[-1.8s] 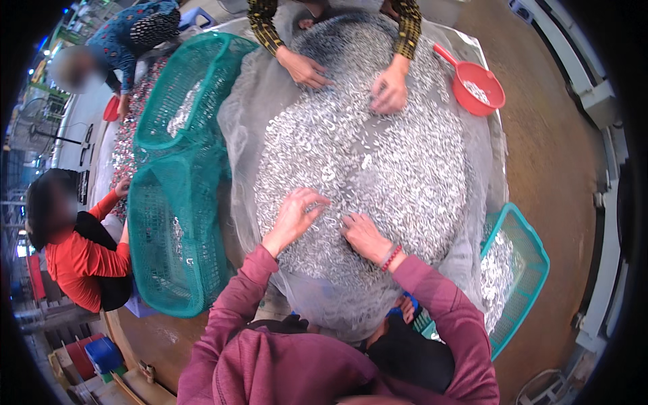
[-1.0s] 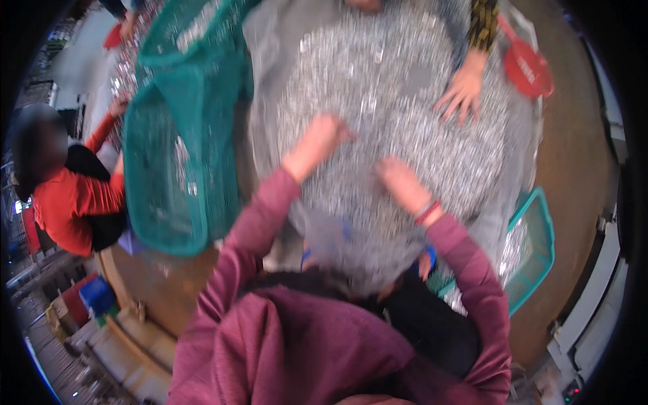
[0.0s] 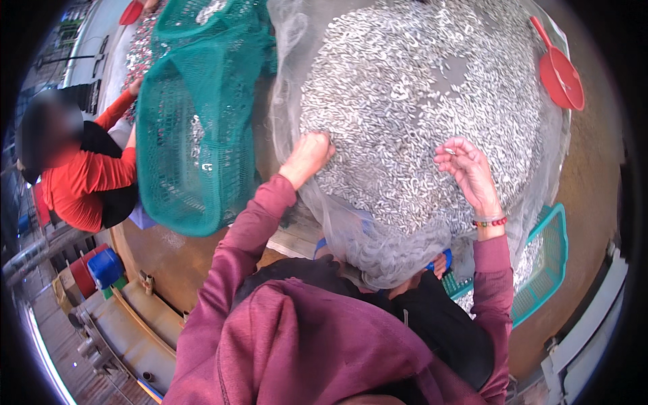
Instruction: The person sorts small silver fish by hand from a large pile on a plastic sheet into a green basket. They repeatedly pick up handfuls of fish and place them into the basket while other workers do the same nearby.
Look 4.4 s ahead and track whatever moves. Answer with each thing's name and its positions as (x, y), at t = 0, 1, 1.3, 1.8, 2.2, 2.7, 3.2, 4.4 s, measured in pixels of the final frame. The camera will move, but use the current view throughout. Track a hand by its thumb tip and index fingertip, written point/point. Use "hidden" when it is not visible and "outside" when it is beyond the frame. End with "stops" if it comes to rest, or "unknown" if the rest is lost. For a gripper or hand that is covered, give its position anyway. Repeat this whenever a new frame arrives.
bunch of small silver hook-shaped pieces: (451, 152) (477, 158) (470, 136) (481, 145) (490, 153) (499, 162) hidden hidden
left hand: (332, 146)/(325, 143) (389, 179)/(391, 171) (380, 166)/(378, 162) (377, 182)/(374, 177) (408, 145)/(398, 133) (424, 105)/(423, 106) (415, 98)/(409, 112) (419, 94)/(404, 89)
right hand: (453, 155)/(446, 146) (478, 153)/(480, 157) (460, 128)/(451, 127) (421, 156)/(424, 149) (425, 157)/(426, 151) (511, 148)/(503, 151) (457, 107)/(460, 107) (391, 190)/(372, 173)

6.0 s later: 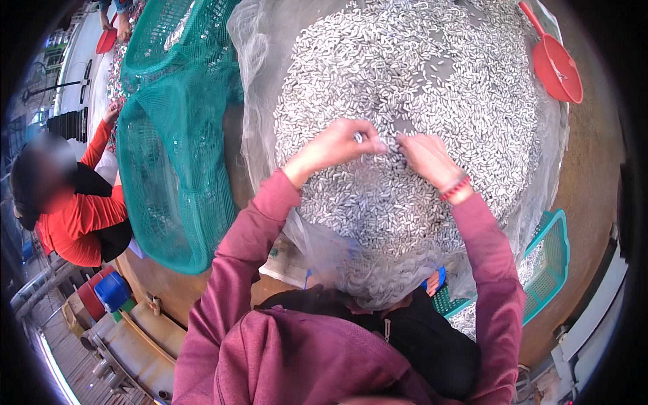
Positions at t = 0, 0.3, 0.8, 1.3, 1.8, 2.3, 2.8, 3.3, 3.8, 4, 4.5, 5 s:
bunch of small silver hook-shaped pieces: hidden (444, 160) (440, 170) (454, 158) (457, 159) (435, 211) (532, 339) hidden hidden hidden hidden hidden
bunch of small silver hook-shaped pieces: hidden (368, 121) (378, 123) (389, 124) (383, 139) (423, 150) hidden hidden hidden hidden hidden hidden
left hand: (383, 146)/(371, 148) (388, 101)/(387, 115) (409, 153)/(405, 146) (414, 148)/(418, 138) (402, 129)/(407, 139) (428, 171)/(430, 158) (469, 103)/(474, 81) (361, 85)/(387, 47) (359, 85)/(347, 32) (382, 112)/(391, 68) (421, 106)/(435, 94) (422, 114)/(430, 109)
right hand: (406, 144)/(409, 142) (442, 149)/(440, 161) (442, 165)/(441, 151) (445, 157)/(438, 157) (463, 139)/(440, 135) (461, 191)/(424, 180) (548, 324)/(533, 329) (570, 276)/(587, 258) (388, 91)/(400, 45) (392, 115)/(397, 77) (449, 135)/(431, 116) (473, 137)/(459, 122)

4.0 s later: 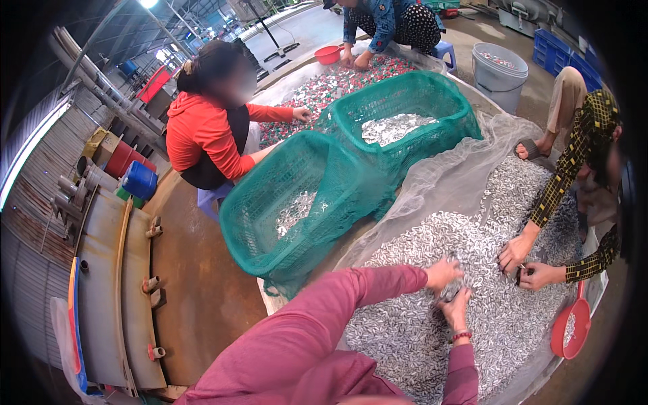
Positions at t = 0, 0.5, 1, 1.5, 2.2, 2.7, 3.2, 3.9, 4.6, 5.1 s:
bunch of small silver hook-shaped pieces: hidden hidden hidden hidden hidden hidden (453, 353) (472, 354) hidden hidden
bunch of small silver hook-shaped pieces: hidden hidden hidden hidden (441, 322) hidden hidden (443, 314) (432, 306) (425, 300)
left hand: (434, 297)/(463, 275) (458, 309)/(470, 308) (455, 314)/(461, 315) (435, 314)/(440, 314) (451, 316)/(452, 326) (443, 341)/(441, 335) (453, 318)/(453, 319) (451, 307)/(454, 308) (420, 326)/(428, 318) (449, 291)/(436, 300)
right hand: (437, 303)/(461, 282) (458, 334)/(458, 318) (471, 345)/(471, 334) (466, 347)/(459, 333) (453, 341)/(446, 355) (454, 339)/(467, 330) (470, 350)/(467, 337) (474, 351)/(479, 335) (428, 350)/(433, 352) (415, 341)/(421, 339)

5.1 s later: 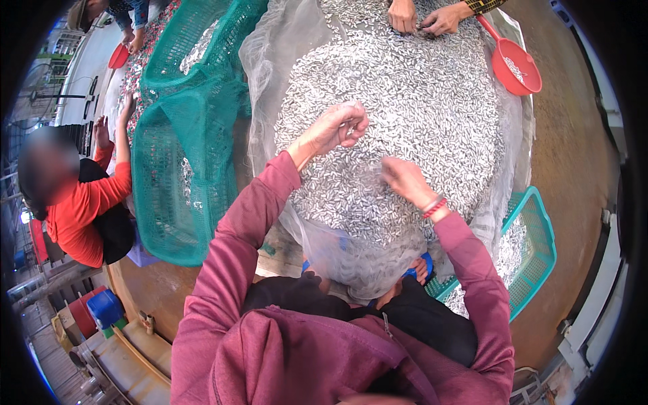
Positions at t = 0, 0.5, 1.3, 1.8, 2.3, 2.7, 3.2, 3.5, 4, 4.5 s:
bunch of small silver hook-shaped pieces: hidden hidden (424, 159) (430, 157) (440, 160) (449, 162) hidden hidden hidden hidden
bunch of small silver hook-shaped pieces: (349, 129) hidden hidden hidden (359, 134) (366, 137) hidden hidden hidden hidden
left hand: (362, 102)/(359, 120) (373, 146)/(373, 144) (365, 156)/(363, 151) (364, 154)/(362, 146) (371, 114)/(364, 137) (384, 135)/(387, 135) (380, 133)/(378, 138) (387, 132)/(390, 133) (394, 150)/(403, 142) (397, 132)/(396, 125)
right hand: (384, 174)/(387, 168) (407, 138)/(412, 138) (417, 144)/(423, 158) (428, 141)/(434, 156) (405, 165)/(413, 160) (458, 139)/(452, 150) (398, 155)/(399, 153) (410, 145)/(412, 150) (418, 146)/(419, 157) (430, 130)/(432, 136)

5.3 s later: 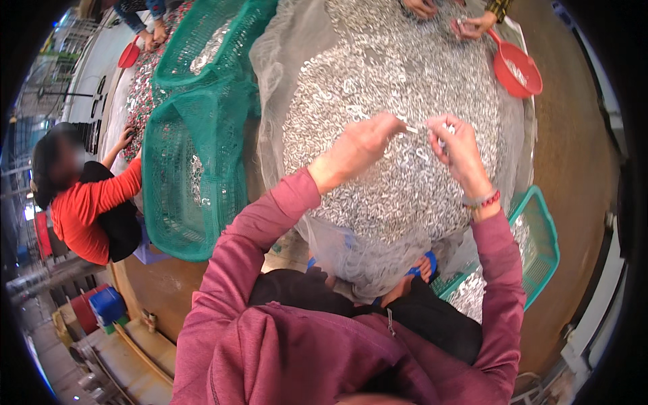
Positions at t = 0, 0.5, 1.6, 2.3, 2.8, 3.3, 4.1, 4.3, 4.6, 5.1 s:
bunch of small silver hook-shaped pieces: (442, 142) hidden hidden hidden (440, 159) hidden hidden hidden (422, 151) (441, 163)
bunch of small silver hook-shaped pieces: hidden hidden hidden hidden (364, 138) (370, 138) (354, 125) (350, 121) hidden hidden
left hand: (391, 138)/(401, 131) (374, 139)/(379, 144) (386, 121)/(377, 127) (384, 132)/(380, 127) (383, 134)/(383, 139) (375, 133)/(380, 138) (376, 155)/(364, 153) (367, 106)/(360, 117) (380, 136)/(379, 131) (371, 134)/(370, 134)
right hand: (431, 122)/(429, 125) (434, 148)/(432, 154) (409, 155)/(412, 150) (409, 161)/(414, 155) (441, 154)/(436, 151) (400, 164)/(405, 162) (408, 167)/(407, 162) (399, 165)/(401, 161) (411, 153)/(416, 155) (427, 142)/(412, 142)

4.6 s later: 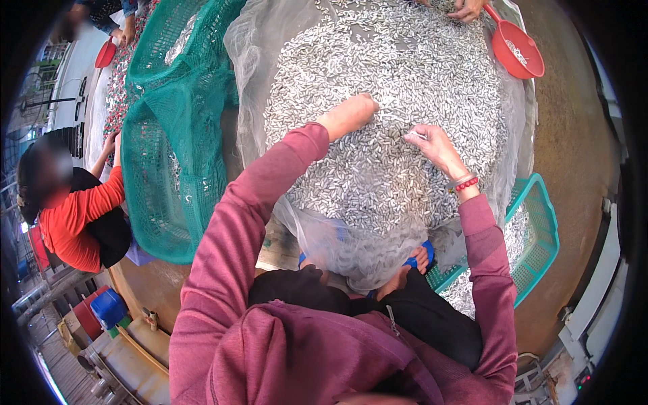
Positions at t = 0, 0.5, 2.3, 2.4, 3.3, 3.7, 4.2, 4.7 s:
bunch of small silver hook-shaped pieces: (417, 135) (438, 149) (411, 144) (411, 142) (415, 139) (452, 144) (433, 141) (417, 139)
bunch of small silver hook-shaped pieces: hidden hidden hidden hidden hidden (361, 124) (350, 115) (340, 108)
left hand: (370, 118)/(369, 112) (360, 118)/(359, 118) (381, 119)/(369, 114) (383, 122)/(372, 116) (381, 143)/(375, 136) (371, 121)/(379, 123) (371, 130)/(370, 123) (353, 91)/(352, 99)
right hand: (405, 137)/(410, 138) (424, 126)/(406, 125) (405, 125)/(394, 124) (406, 123)/(396, 123) (400, 132)/(394, 133) (443, 117)/(429, 120) (396, 117)/(399, 111) (406, 125)/(410, 133)

